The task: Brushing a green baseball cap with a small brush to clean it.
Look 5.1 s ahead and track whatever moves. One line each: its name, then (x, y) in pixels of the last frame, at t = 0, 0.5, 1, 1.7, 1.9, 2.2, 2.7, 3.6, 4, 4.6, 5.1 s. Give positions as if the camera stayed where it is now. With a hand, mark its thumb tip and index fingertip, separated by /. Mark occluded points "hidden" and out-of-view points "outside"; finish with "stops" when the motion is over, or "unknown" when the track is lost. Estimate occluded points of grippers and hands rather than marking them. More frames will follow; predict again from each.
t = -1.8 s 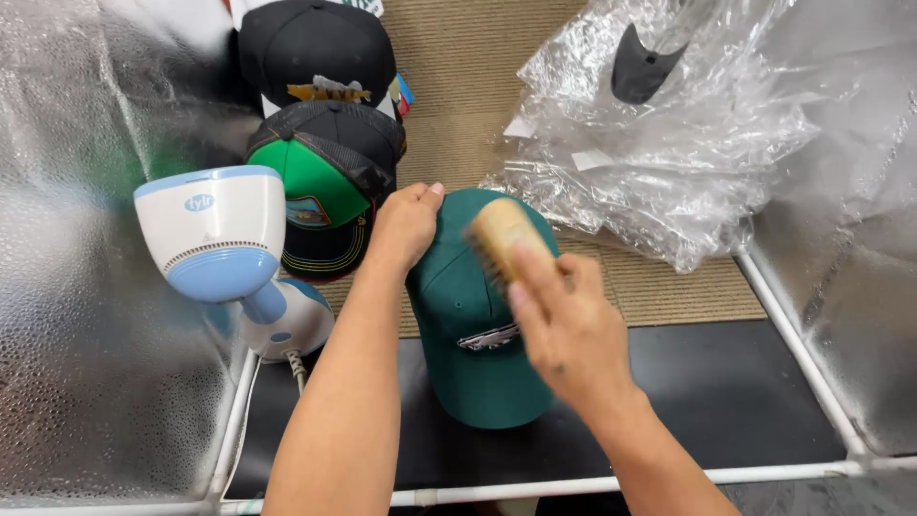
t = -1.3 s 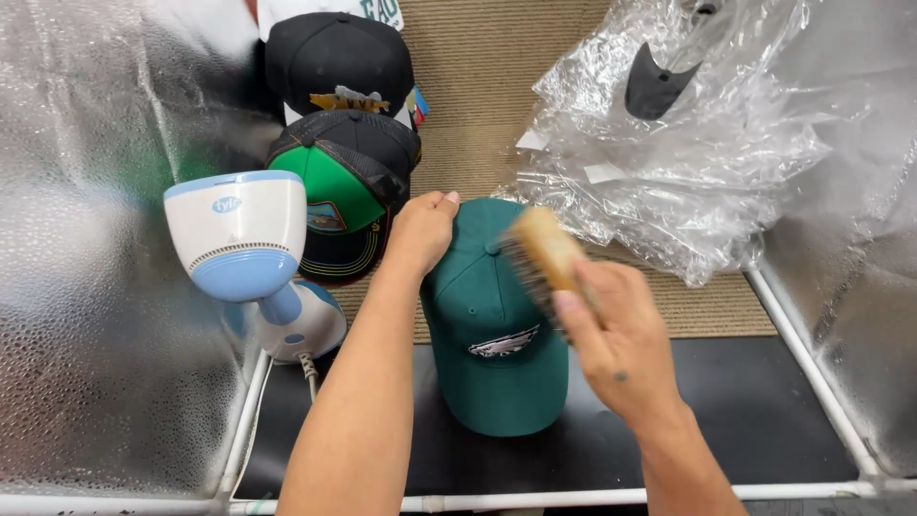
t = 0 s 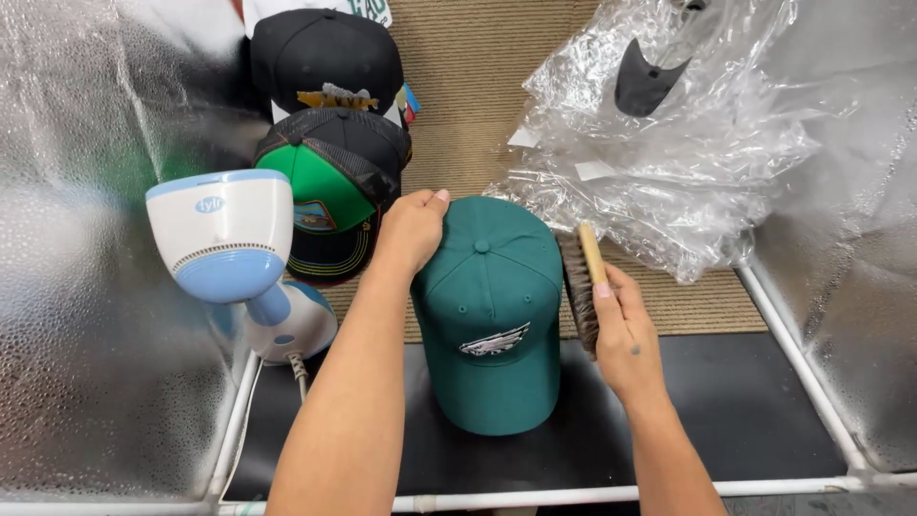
wooden bristle brush: (585, 284) (511, 242) (531, 191) (570, 289) (584, 258) (551, 223) (495, 199) (428, 186) (475, 179) (411, 221) (430, 214)
left hand: (436, 196)/(444, 211) (438, 196)/(443, 205) (440, 195)/(445, 205) (437, 198)/(444, 209) (439, 195)/(446, 207) (437, 197)/(444, 208) (500, 204)/(482, 152) (432, 184)/(420, 191) (485, 191)/(475, 190) (417, 218)/(405, 221) (423, 243)/(411, 225)
right hand: (610, 285)/(601, 271) (528, 270)/(530, 235) (535, 189)/(540, 196) (579, 289)/(568, 286) (601, 266)/(608, 242) (555, 227)/(559, 240) (484, 214)/(491, 193) (463, 314)/(472, 275) (462, 321)/(472, 282) (463, 320)/(474, 281) (507, 289)/(504, 275)

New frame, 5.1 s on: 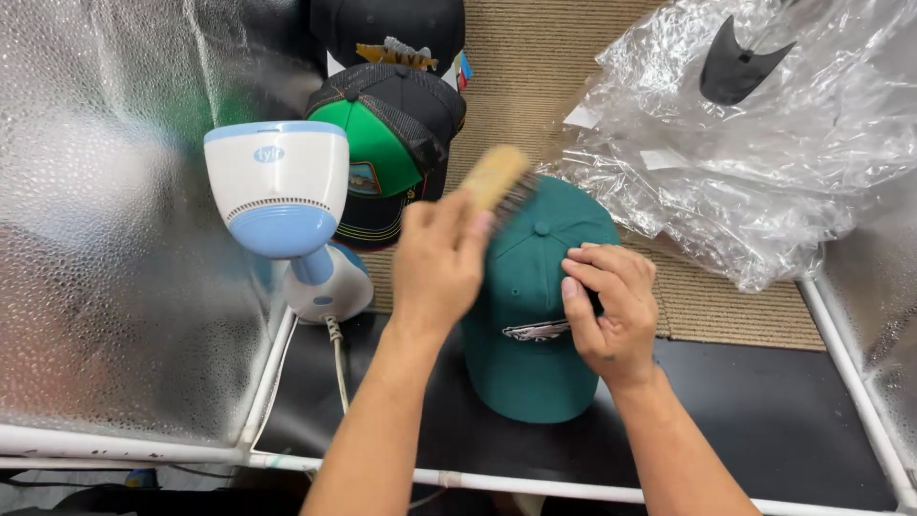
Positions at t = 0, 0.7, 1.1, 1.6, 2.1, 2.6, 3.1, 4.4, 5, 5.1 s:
wooden bristle brush: (490, 189) (438, 297) (435, 286) (570, 355) (551, 337) (525, 313) (550, 330) (434, 265) (590, 311) (560, 276)
left hand: (480, 219)/(468, 199) (439, 301)/(420, 279) (453, 309)/(411, 280) (549, 364)/(546, 342) (521, 350)/(516, 318) (516, 343)/(486, 299) (533, 349)/(513, 311) (457, 293)/(399, 255) (581, 359)/(557, 282) (556, 320)/(522, 255)
right hand: (565, 278)/(564, 262) (571, 274)/(564, 266) (569, 270)/(565, 268) (520, 198)/(519, 175) (525, 202)/(521, 183) stops

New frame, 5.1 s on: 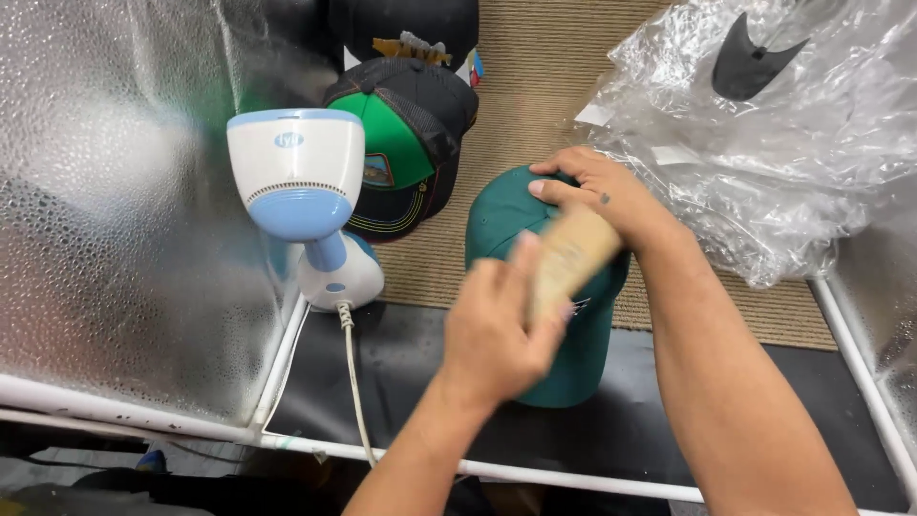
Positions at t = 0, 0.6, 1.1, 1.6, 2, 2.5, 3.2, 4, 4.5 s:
wooden bristle brush: (567, 259) (435, 274) (495, 300) (571, 309) (549, 246) (539, 249) (567, 227) (490, 217) (566, 157)
left hand: (563, 303)/(530, 238) (453, 300)/(408, 268) (487, 324)/(462, 284) (555, 338)/(536, 278) (554, 287)/(513, 220) (546, 296)/(509, 229) (564, 262)/(515, 191) (591, 291)/(527, 252) (580, 289)/(519, 258)
right hand: (535, 189)/(533, 172) (535, 185)/(531, 171) (537, 187)/(534, 174) (535, 182)/(531, 174) (538, 176)/(531, 172) (546, 172)/(537, 173) (582, 254)/(585, 213) (512, 216)/(496, 205) (572, 135)/(568, 155)

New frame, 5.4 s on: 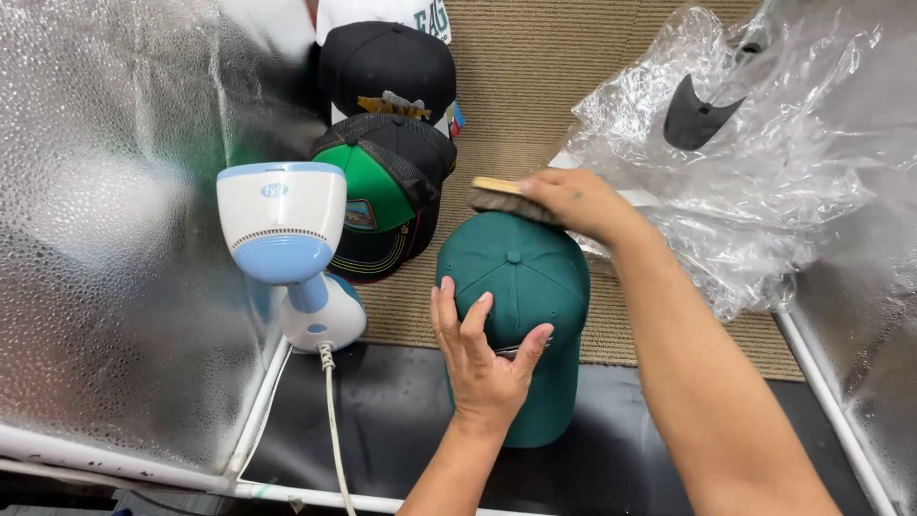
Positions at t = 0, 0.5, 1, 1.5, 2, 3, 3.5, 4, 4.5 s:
wooden bristle brush: (517, 198) (600, 272) (631, 282) (493, 416) (443, 446) (543, 412) (602, 371) (452, 410) (451, 427)
left hand: (549, 330)/(490, 298) (494, 216)/(496, 207) stops
right hand: (523, 182)/(514, 193) (613, 278)/(615, 249) (627, 313)/(656, 277) (514, 454)/(500, 424) (457, 474)/(449, 429) (557, 435)/(555, 395) (611, 401)/(618, 349) (467, 438)/(460, 380) (469, 461)/(459, 398)

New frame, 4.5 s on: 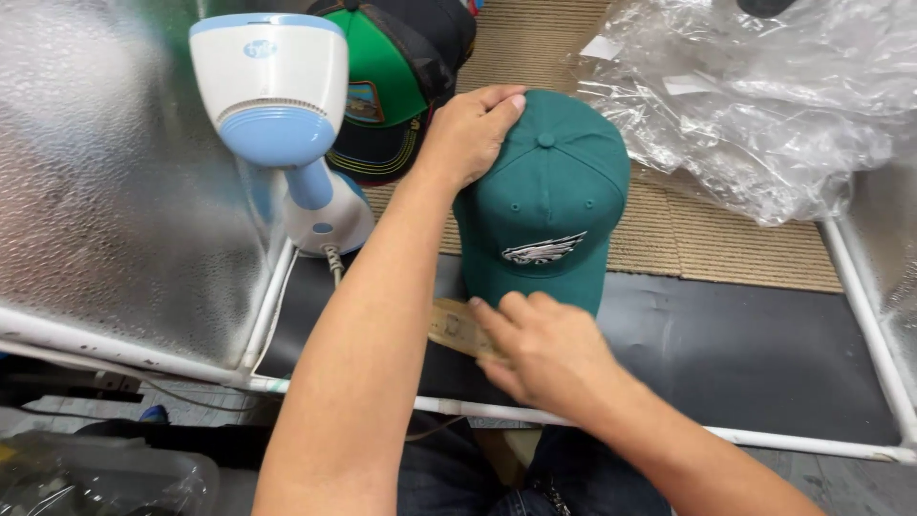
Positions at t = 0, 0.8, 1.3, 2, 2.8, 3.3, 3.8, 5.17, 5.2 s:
wooden bristle brush: (467, 331) (664, 256) (577, 324) (459, 324) (583, 274) (619, 267) (697, 219) (684, 156) (667, 165)
right hand: (485, 365)/(476, 302) (664, 292)/(689, 236) (594, 354)/(598, 307) (472, 354)/(464, 300) (605, 289)/(603, 252) (635, 282)/(640, 246) (686, 256)/(733, 207) (648, 201)/(702, 146) (652, 206)/(709, 149)

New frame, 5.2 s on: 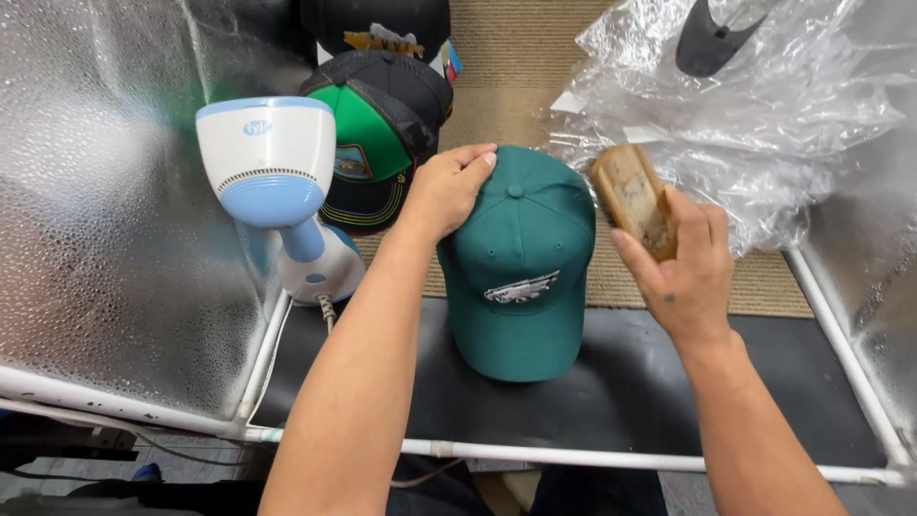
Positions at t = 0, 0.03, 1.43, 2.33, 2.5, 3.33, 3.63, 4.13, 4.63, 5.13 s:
wooden bristle brush: (635, 201) (620, 209) (585, 197) (575, 200) (546, 207) (470, 290) (531, 322) (492, 244) (479, 258) (500, 290)
left hand: (487, 150)/(490, 142) (486, 150)/(490, 142) (484, 150)/(490, 142) (512, 167)/(496, 104) (534, 231)/(518, 180) (451, 305)/(444, 267) (508, 327)/(523, 307) (502, 275)/(453, 231) (482, 293)/(441, 251) (499, 330)/(465, 270)
right hand: (608, 241)/(649, 191) (612, 246)/(654, 194) (588, 220)/(616, 186) (586, 225)/(611, 178) (561, 242)/(548, 180) (489, 167)/(492, 158) (489, 170)/(494, 162) (485, 169)/(490, 151) (489, 168)/(487, 149) (488, 153)/(488, 154)

